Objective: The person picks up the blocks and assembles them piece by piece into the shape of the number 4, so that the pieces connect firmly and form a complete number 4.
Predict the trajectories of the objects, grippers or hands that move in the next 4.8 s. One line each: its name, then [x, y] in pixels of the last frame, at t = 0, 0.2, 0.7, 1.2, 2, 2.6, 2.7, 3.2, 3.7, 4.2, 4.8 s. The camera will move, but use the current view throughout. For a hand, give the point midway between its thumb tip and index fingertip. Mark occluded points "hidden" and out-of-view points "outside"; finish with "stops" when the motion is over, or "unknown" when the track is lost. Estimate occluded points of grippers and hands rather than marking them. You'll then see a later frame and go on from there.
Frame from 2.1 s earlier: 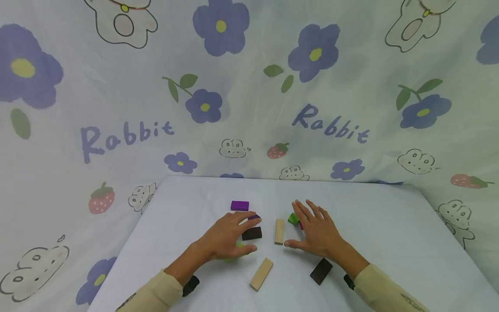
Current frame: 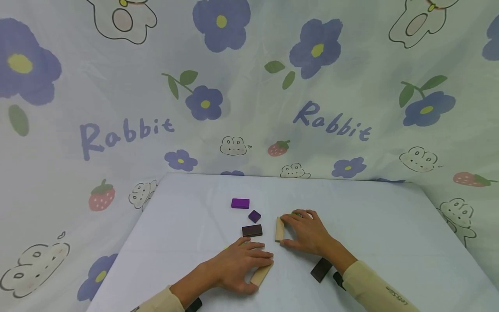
long light wooden block: [261, 274] [261, 273] [264, 261] [266, 248] [272, 233] [276, 228] stops
long light wooden block: [280, 229] [280, 229] [283, 232] [286, 238] [287, 249] [285, 255] [284, 256] [282, 260] stops
left hand: [257, 277] [258, 276] [259, 264] [262, 249] [267, 233] [271, 230] stops
right hand: [273, 232] [273, 233] [276, 235] [279, 240] [280, 251] [277, 259] [277, 259] [274, 262] stops

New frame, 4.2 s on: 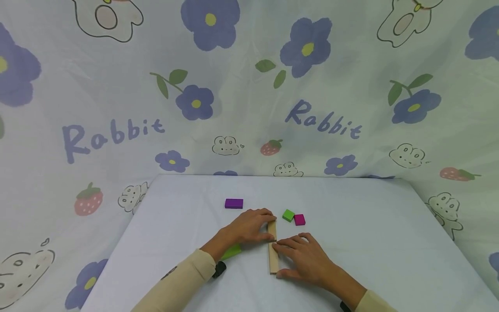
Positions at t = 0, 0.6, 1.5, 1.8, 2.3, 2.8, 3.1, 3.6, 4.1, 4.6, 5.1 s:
left hand: [267, 230] [267, 231] [267, 231] [267, 231] [267, 231] [267, 231] [267, 229] [266, 237] [266, 243] [266, 245] unknown
right hand: [266, 262] [266, 261] [266, 260] [266, 260] [266, 260] [265, 260] [266, 258] [278, 245] [289, 231] [295, 224] [295, 222]

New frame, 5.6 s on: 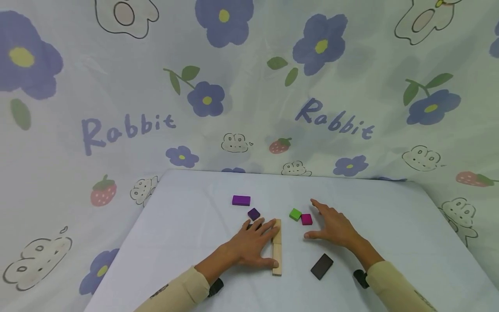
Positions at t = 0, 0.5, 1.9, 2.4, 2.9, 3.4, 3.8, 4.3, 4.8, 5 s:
small magenta square block: [306, 219] [306, 219] [306, 220] [306, 220] [306, 220] [306, 217] [306, 214] [302, 212] [295, 211] [292, 211]
right hand: [301, 220] [299, 220] [300, 222] [300, 222] [300, 222] [300, 220] [299, 217] [295, 215] [288, 214] [285, 214]

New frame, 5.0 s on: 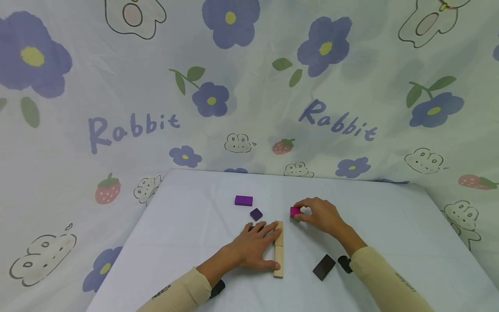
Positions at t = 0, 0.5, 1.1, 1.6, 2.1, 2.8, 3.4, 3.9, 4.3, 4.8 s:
small magenta square block: [295, 211] [289, 211] [283, 212] [280, 214] stops
right hand: [288, 215] [282, 214] [275, 215] stops

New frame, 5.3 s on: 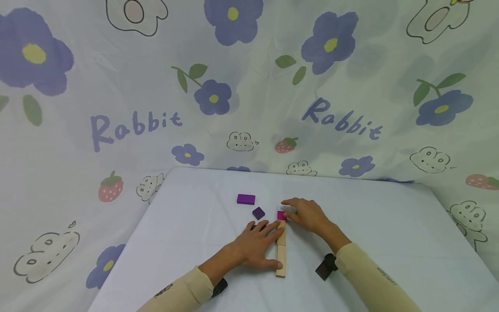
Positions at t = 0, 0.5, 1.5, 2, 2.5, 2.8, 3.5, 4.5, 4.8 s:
dark brown rectangular block: [325, 268] [325, 268] [325, 268] [325, 268] [325, 268] [325, 268] [326, 266] [325, 260] [324, 256]
right hand: [275, 211] [287, 212] [306, 245] [312, 256] [311, 261] [309, 264] [309, 267] [311, 264] [311, 261]

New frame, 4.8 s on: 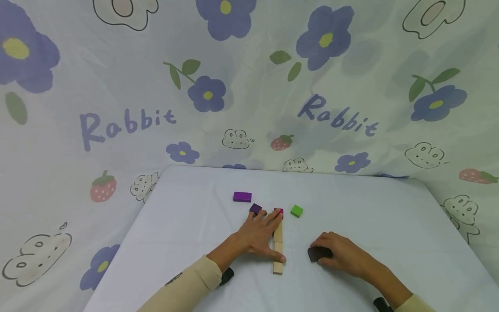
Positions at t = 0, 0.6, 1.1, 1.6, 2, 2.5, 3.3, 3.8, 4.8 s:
dark brown rectangular block: [320, 253] [311, 242] [307, 235] [302, 226] [299, 222] [297, 219] [292, 213] stops
small green square block: [296, 211] [296, 211] [296, 211] [296, 211] [295, 208] [294, 205] [292, 202] stops
right hand: [307, 258] [300, 245] [295, 238] [290, 229] [288, 225] [285, 221] [282, 216] stops

